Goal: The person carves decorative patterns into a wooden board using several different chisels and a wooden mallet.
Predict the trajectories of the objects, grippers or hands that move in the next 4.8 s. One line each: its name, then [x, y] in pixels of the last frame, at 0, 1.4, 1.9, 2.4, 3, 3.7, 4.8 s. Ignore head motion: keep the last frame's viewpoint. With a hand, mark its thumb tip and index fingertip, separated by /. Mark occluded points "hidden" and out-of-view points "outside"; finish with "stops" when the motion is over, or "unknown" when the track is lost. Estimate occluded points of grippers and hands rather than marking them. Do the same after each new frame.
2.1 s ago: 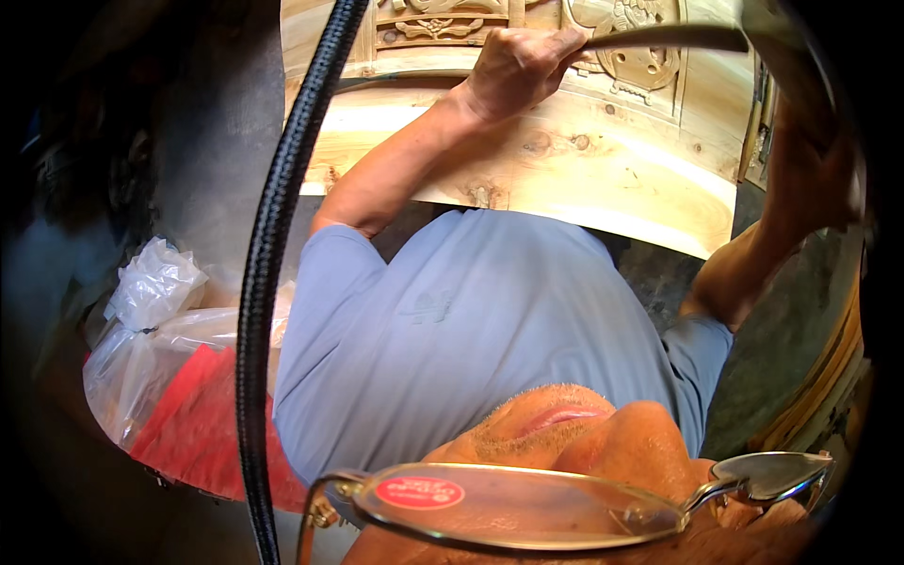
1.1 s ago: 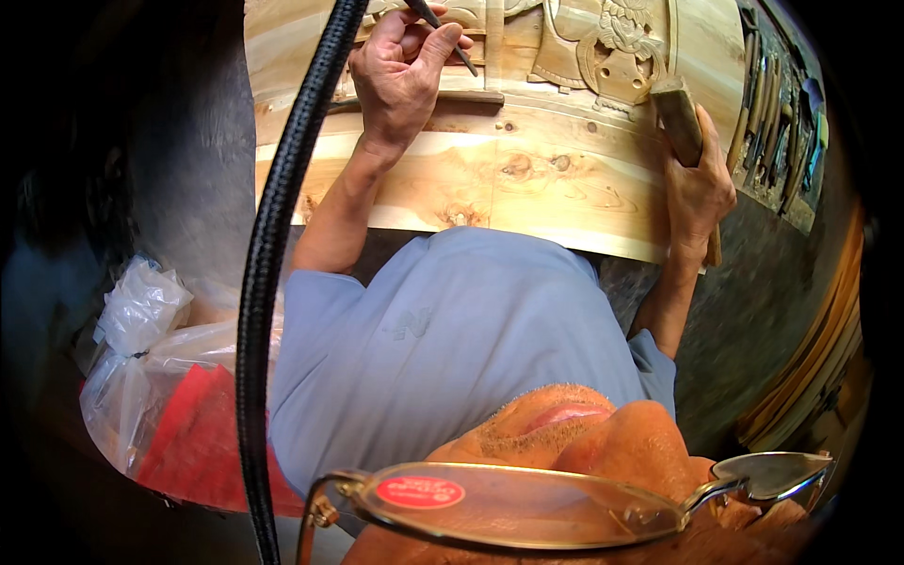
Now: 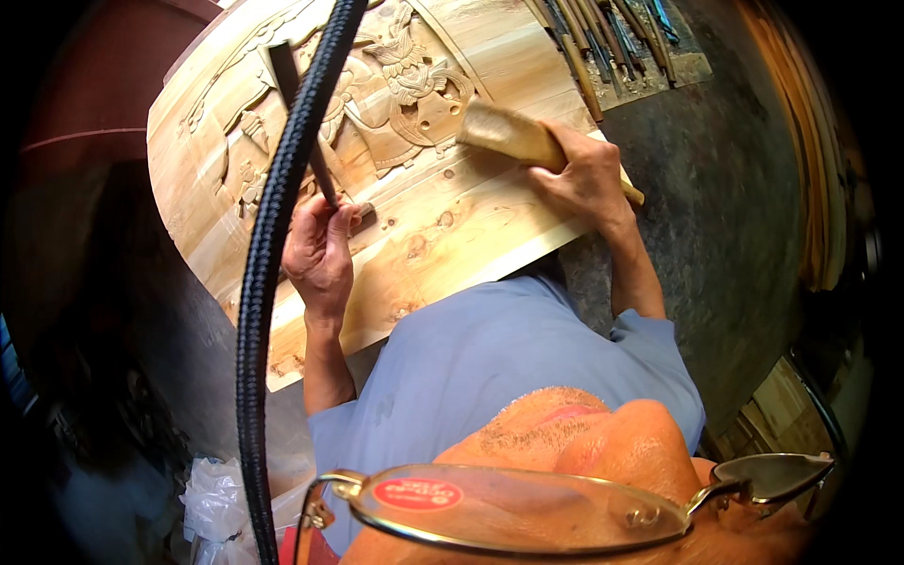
chisel with long dark brown handle: [315, 155] [480, 203] [541, 148] hidden hidden hidden hidden
wooden mallet: [534, 145] [681, 40] stops
left hand: [346, 208]/[339, 196] [431, 225]/[433, 211] [432, 212]/[442, 185] [447, 226]/[455, 207] [441, 230]/[443, 211] [429, 221]/[434, 205] [331, 252]/[317, 233]
right hand: [540, 159]/[545, 109] [608, 74]/[594, 61] [534, 154]/[529, 136] [667, 44]/[671, 43] [644, 25]/[653, 23] [641, 23]/[645, 20] [605, 3]/[613, 0]

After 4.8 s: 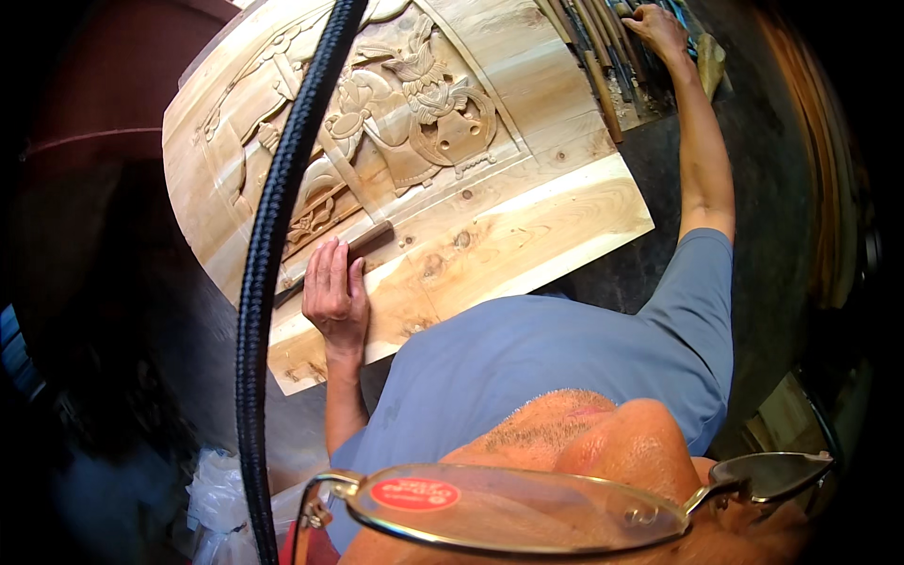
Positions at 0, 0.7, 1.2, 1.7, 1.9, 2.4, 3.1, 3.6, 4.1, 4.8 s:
fishtail chisel with shiny blade: hidden hidden outside outside [393, 116] [357, 193] [393, 210] [394, 184] [388, 178] [390, 176]
left hand: [354, 261]/[342, 242] [350, 260]/[342, 242] [343, 258]/[338, 242] [372, 261]/[341, 238] [372, 256]/[332, 234] [267, 229]/[350, 169] [295, 254]/[371, 188] [292, 225]/[372, 171] [301, 207]/[365, 162] [317, 197]/[370, 162]
right hand: [630, 22]/[637, 19] outside outside outside [397, 137]/[374, 104] [341, 250]/[327, 225] [398, 299]/[388, 246] [383, 263]/[391, 224] [378, 262]/[394, 216] [384, 255]/[390, 216]

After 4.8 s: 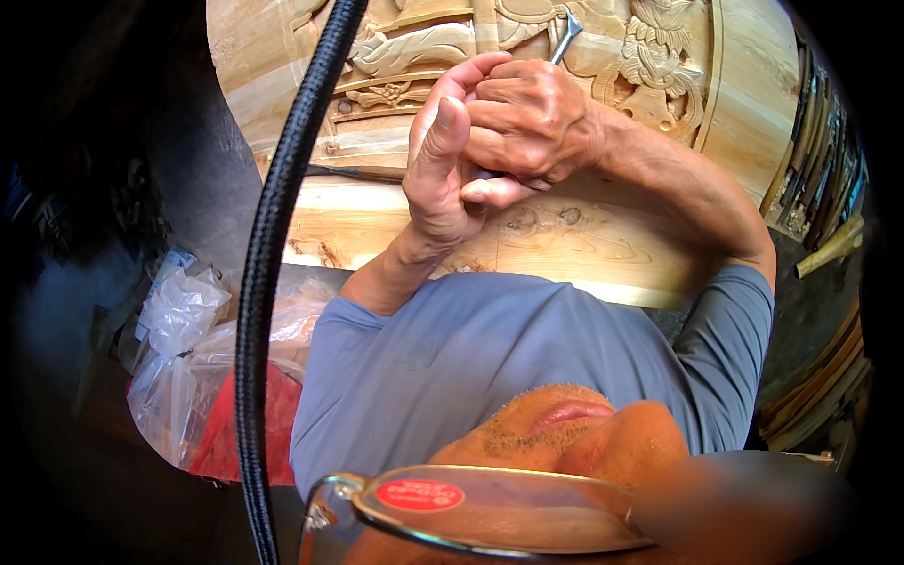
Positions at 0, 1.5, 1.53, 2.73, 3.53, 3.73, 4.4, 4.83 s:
left hand: [432, 85]/[500, 59] [455, 71]/[507, 55] [454, 71]/[507, 55] [414, 75]/[497, 58] [415, 65]/[499, 57] [422, 70]/[503, 61] [430, 70]/[501, 59] [431, 68]/[506, 59]

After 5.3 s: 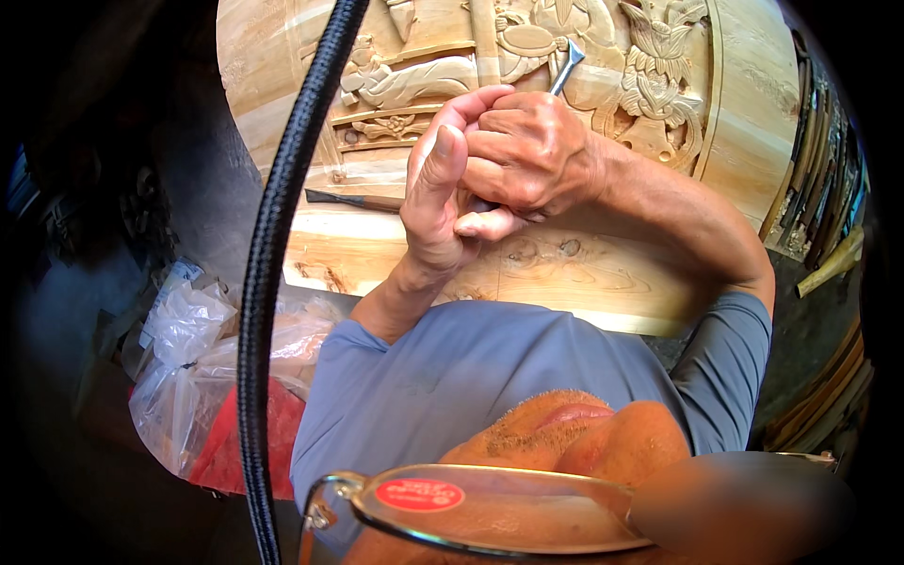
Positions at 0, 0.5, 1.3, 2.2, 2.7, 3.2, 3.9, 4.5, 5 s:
fishtail chisel with shiny blade: [531, 126] [532, 124] [532, 121] [531, 126] [529, 119] [530, 119] [536, 131] [538, 144] [561, 148]
left hand: [424, 114]/[503, 93] [425, 117]/[503, 93] [448, 113]/[507, 88] [453, 123]/[503, 95] [432, 108]/[500, 87] [451, 113]/[505, 87] [447, 118]/[508, 97] [434, 126]/[516, 106] [489, 205]/[536, 103]
right hand: [458, 219]/[499, 171] [461, 215]/[500, 170] [462, 206]/[500, 161] [462, 219]/[505, 172] [455, 214]/[499, 164] [457, 216]/[502, 164] [453, 217]/[503, 170] [465, 227]/[498, 176] [503, 231]/[540, 188]

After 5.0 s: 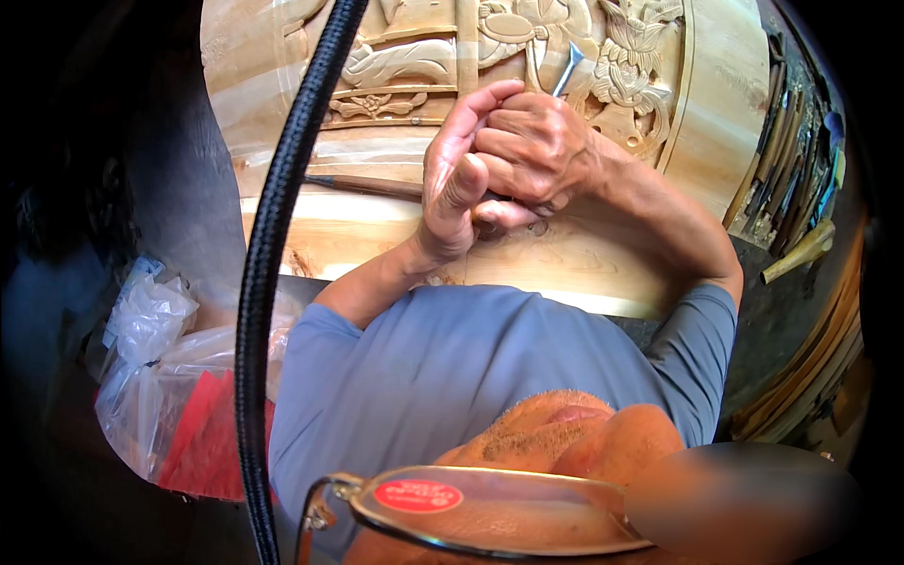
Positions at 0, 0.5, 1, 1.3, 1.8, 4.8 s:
fishtail chisel with shiny blade: [537, 127] [531, 127] [527, 123] [526, 118] [519, 121] hidden
left hand: [472, 168]/[514, 86] [465, 141]/[511, 84] [441, 131]/[509, 86] [439, 136]/[506, 82] [426, 140]/[500, 84] outside
right hand: [477, 207]/[513, 167] [472, 205]/[509, 164] [469, 201]/[506, 160] [470, 196]/[487, 154] [464, 206]/[498, 163] unknown

